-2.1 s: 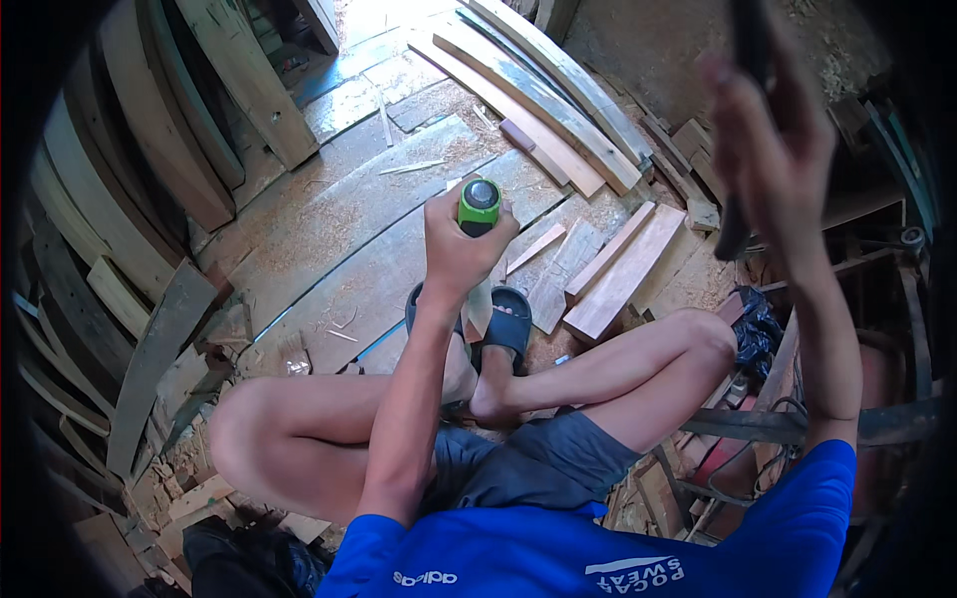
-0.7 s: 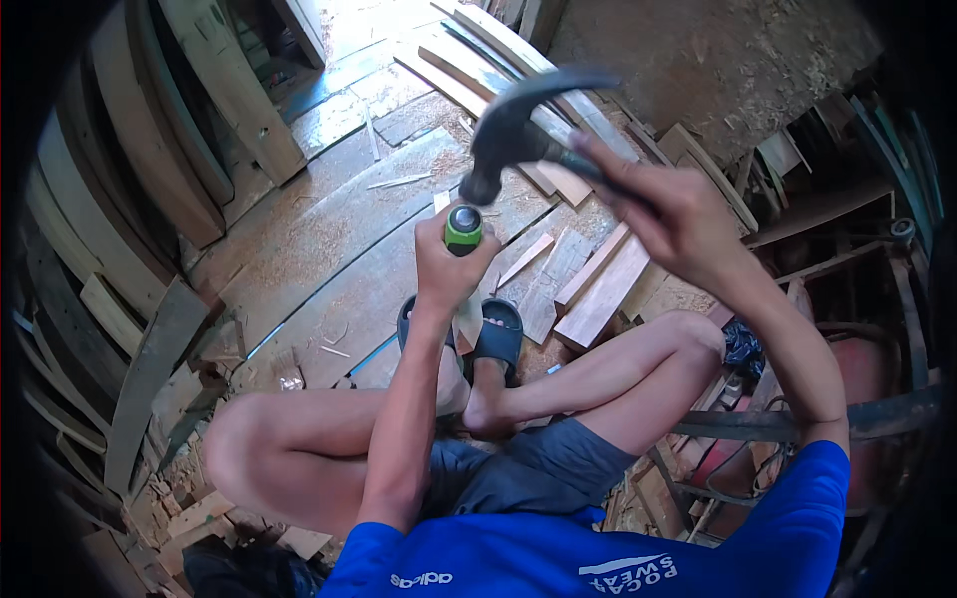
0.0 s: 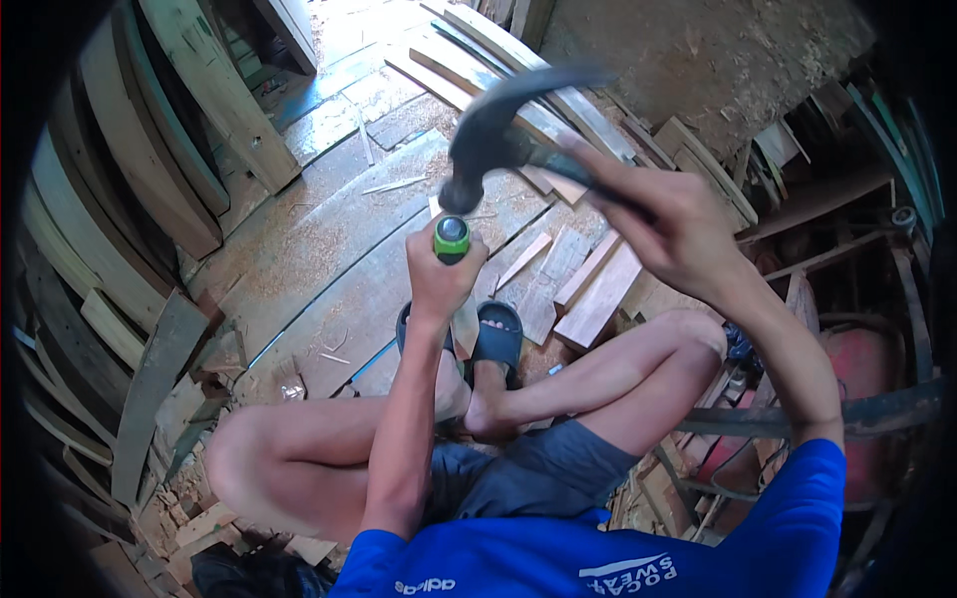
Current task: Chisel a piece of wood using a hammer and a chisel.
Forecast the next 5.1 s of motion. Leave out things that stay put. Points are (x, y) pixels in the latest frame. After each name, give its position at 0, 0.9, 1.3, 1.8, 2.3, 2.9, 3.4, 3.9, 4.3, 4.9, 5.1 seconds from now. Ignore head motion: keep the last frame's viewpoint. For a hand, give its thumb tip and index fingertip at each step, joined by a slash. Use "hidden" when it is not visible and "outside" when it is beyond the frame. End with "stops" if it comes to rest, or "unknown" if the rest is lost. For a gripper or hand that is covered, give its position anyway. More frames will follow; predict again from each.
claw hammer with black handle: (568, 164) (542, 178) (536, 212) (613, 107) (523, 228) (602, 162) (533, 173) (524, 263) (512, 235) (488, 209) (572, 118)
green-handled chisel: (450, 242) (447, 244) (456, 252) (455, 251) (456, 261) (455, 264) (438, 262) (420, 268) (419, 264) (433, 260) (438, 258)
left hand: (482, 226)/(472, 235) (471, 243)/(457, 232) (482, 249)/(463, 231) (479, 253)/(462, 243) (479, 261)/(461, 258) (477, 263)/(459, 264) (471, 261)/(454, 268) (447, 256)/(442, 270) (447, 254)/(441, 267) (460, 256)/(455, 268) (465, 257)/(460, 267)
right hand: (603, 198)/(567, 139) (604, 219)/(568, 160) (598, 215)/(547, 160) (607, 183)/(592, 109) (575, 227)/(535, 175) (579, 223)/(566, 159) (554, 214)/(524, 145) (512, 287)/(513, 255) (515, 260)/(508, 209) (533, 218)/(492, 176) (561, 188)/(530, 122)

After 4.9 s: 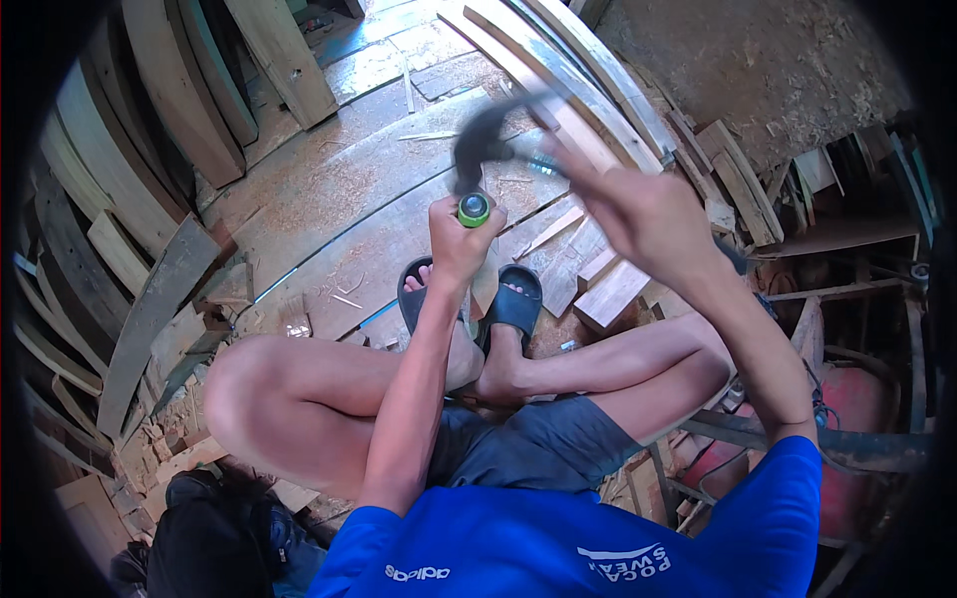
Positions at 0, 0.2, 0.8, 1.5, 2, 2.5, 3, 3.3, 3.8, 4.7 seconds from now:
claw hammer with black handle: (550, 164) (653, 93) (660, 88) (611, 118) (514, 242) (513, 246) (591, 127) (621, 85) (586, 195) (561, 274)
green-handled chisel: (473, 211) (478, 210) (484, 216) (467, 214) (468, 222) (465, 224) (458, 221) (460, 217) (510, 220) (496, 251)
left hand: (502, 211)/(494, 222) (507, 213)/(499, 223) (511, 216)/(503, 228) (498, 213)/(490, 225) (496, 217)/(487, 226) (494, 220)/(485, 229) (491, 215)/(482, 223) (492, 217)/(482, 227) (534, 219)/(514, 209) (548, 312)/(523, 290)
right hand: (593, 182)/(561, 132) (629, 157)/(613, 86) (640, 134)/(646, 47) (593, 168)/(594, 119) (496, 238)/(502, 259) (495, 247)/(486, 251) (592, 184)/(574, 113) (601, 156)/(581, 81) (579, 208)/(578, 181) (541, 208)/(546, 252)

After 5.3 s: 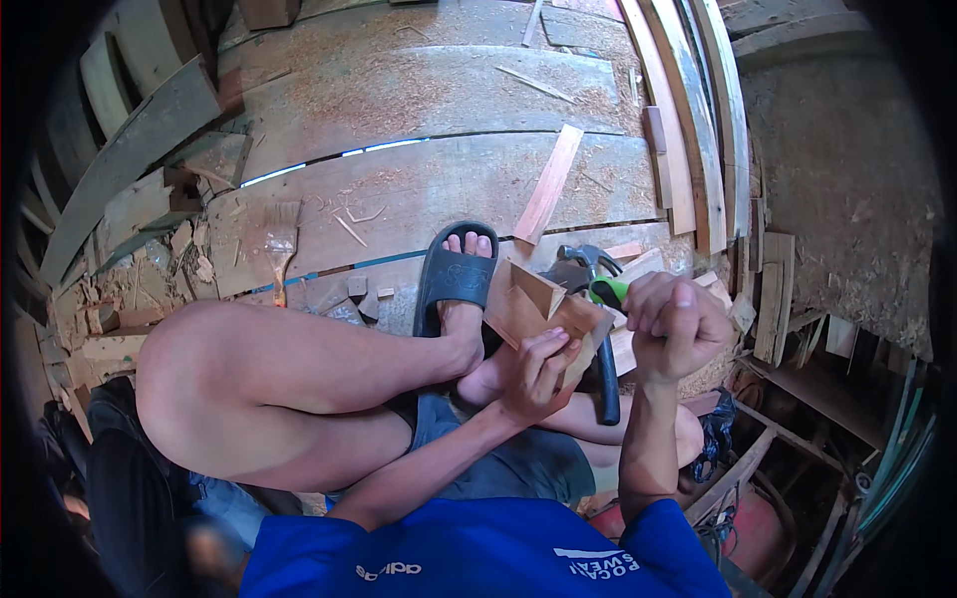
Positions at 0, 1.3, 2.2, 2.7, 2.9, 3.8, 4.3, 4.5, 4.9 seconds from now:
claw hammer with black handle: (603, 332) (603, 332) (603, 332) (603, 332) (603, 332) (603, 332) (603, 332) (596, 316) (659, 313)
green-handled chisel: (610, 295) (604, 324) (603, 321) hidden hidden (583, 310) (547, 276) (516, 285) (506, 289)
angular wood block: (541, 314) (539, 317) (565, 353) (592, 376) stops
thin reddish wood splinter: hidden hidden hidden hidden (578, 323) (559, 217) stops
left hand: (574, 368)/(577, 344) (567, 366)/(565, 351) (558, 369)/(547, 340) (531, 309)/(545, 265) (495, 279)/(512, 246) (573, 318)/(623, 272) (581, 281)/(571, 283) (549, 274)/(536, 278) (542, 281)/(531, 286)
right hand: (681, 282)/(652, 323) (669, 330)/(626, 354) (587, 283)/(585, 308) (577, 260)/(567, 279) (586, 267)/(578, 288) (620, 292)/(604, 316) (628, 315)/(647, 292) (578, 338)/(594, 323) (632, 336)/(637, 336)

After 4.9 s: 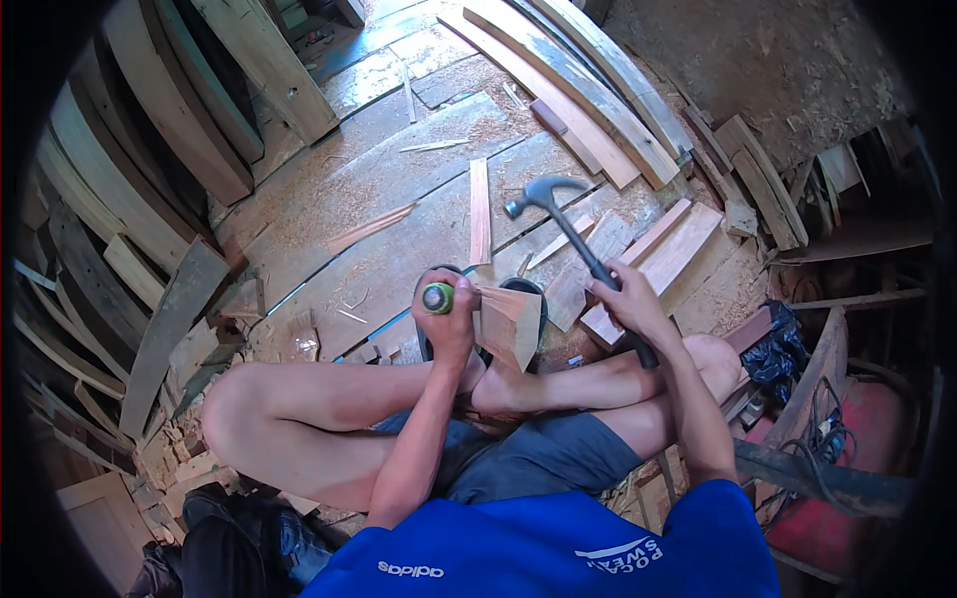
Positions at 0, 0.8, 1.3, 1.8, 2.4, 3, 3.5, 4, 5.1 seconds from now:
claw hammer with black handle: (586, 254) (518, 253) (510, 251) (488, 220) (444, 191) (536, 142) (480, 211) (512, 240) (493, 190)
green-handled chisel: (438, 298) (446, 296) (433, 295) (428, 281) (423, 277) (413, 270) (428, 281) (439, 278) (453, 272)
left hand: (461, 279)/(457, 288) (463, 278)/(459, 284) (452, 271)/(451, 279) (440, 257)/(439, 269) (432, 255)/(431, 266) (435, 246)/(405, 252) (446, 255)/(426, 259) (455, 253)/(454, 264) (468, 252)/(465, 263)
right hand: (595, 291)/(601, 288) (565, 261)/(571, 239) (572, 254)/(573, 234) (556, 233)/(556, 211) (521, 208)/(521, 197) (580, 195)/(585, 188) (521, 243)/(509, 207) (583, 270)/(518, 226) (579, 253)/(528, 200)

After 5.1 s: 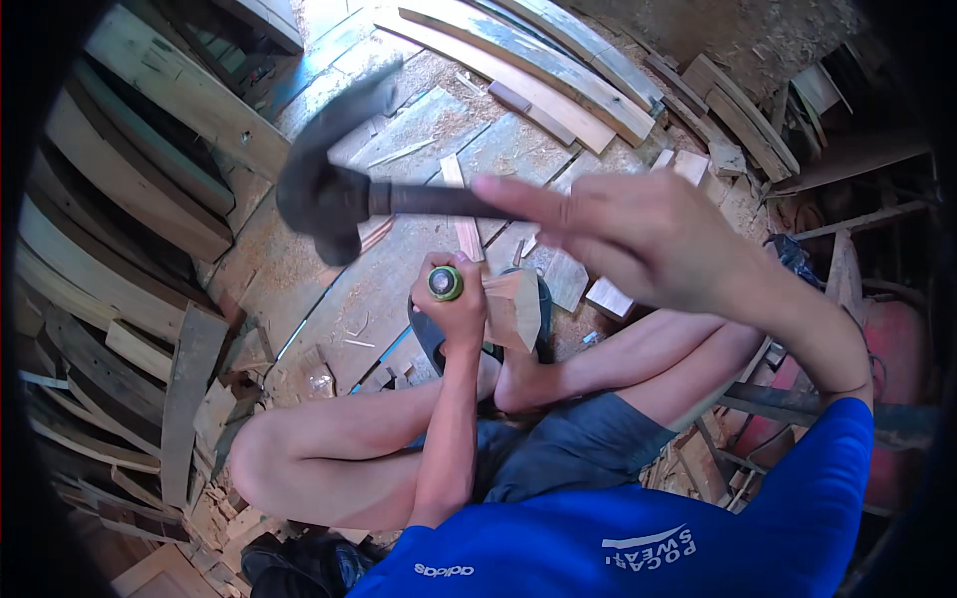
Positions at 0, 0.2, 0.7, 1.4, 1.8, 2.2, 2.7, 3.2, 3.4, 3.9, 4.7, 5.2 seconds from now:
claw hammer with black handle: (456, 202) (546, 258) (556, 242) (587, 255) (559, 239) (572, 266) (541, 219) (512, 220) (523, 228) (512, 243) (596, 218) (607, 290)
green-handled chisel: (444, 283) (458, 282) (448, 285) (445, 290) (446, 286) (433, 286) (437, 289) (455, 282) (451, 267) (460, 273) (395, 274) (337, 308)
left hand: (455, 258)/(454, 271) (470, 252)/(465, 261) (465, 256)/(466, 272) (465, 259)/(464, 275) (464, 257)/(464, 272) (452, 258)/(451, 273) (455, 260)/(457, 275) (483, 264)/(467, 270) (478, 259)/(463, 253) (487, 258)/(469, 260) (407, 245)/(394, 260) (359, 277)/(320, 272)
right hand: (565, 247)/(494, 207) (604, 279)/(545, 246) (623, 285)/(563, 249) (613, 284)/(559, 244) (596, 281)/(546, 255) (591, 284)/(538, 256) (585, 272)/(533, 234) (581, 251)/(525, 210) (586, 267)/(536, 225) (584, 258)/(528, 223) (610, 257)/(601, 211) (599, 306)/(601, 281)

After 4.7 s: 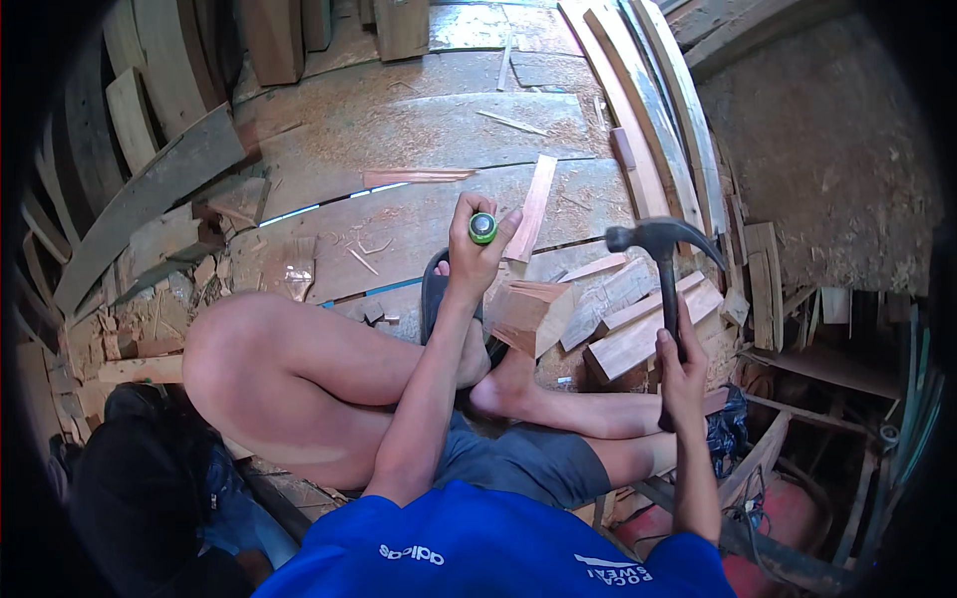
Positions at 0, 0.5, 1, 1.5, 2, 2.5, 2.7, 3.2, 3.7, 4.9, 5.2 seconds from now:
claw hammer with black handle: (668, 299) (609, 352) (586, 353) (603, 382) stops
green-handled chisel: (481, 229) (519, 241) (703, 311) (707, 296) (723, 261) (730, 254) (734, 257) (754, 257) (754, 258) (748, 271) (750, 278)
angular wood block: (531, 315) (531, 315) (531, 315) (541, 302) (529, 338) (534, 346) (536, 346) (540, 352) (540, 352) (525, 360) (526, 368)
left hand: (515, 213)/(489, 216) (565, 232)/(520, 193) (724, 315)/(708, 231) (742, 289)/(707, 214) (752, 307)/(743, 256) (767, 290)/(752, 239) (770, 303)/(764, 252) (774, 297)/(753, 256) (772, 299)/(756, 260) (775, 307)/(761, 260) (775, 312)/(765, 267)
right hand: (662, 334)/(674, 297) (598, 360)/(606, 341) (575, 358)/(582, 335) (552, 318)/(580, 282) (577, 306)/(579, 294) (572, 311)/(578, 293) (573, 314)/(581, 292) (582, 306)/(585, 295) (576, 308)/(579, 300) (562, 315)/(559, 328) (557, 314)/(557, 324)

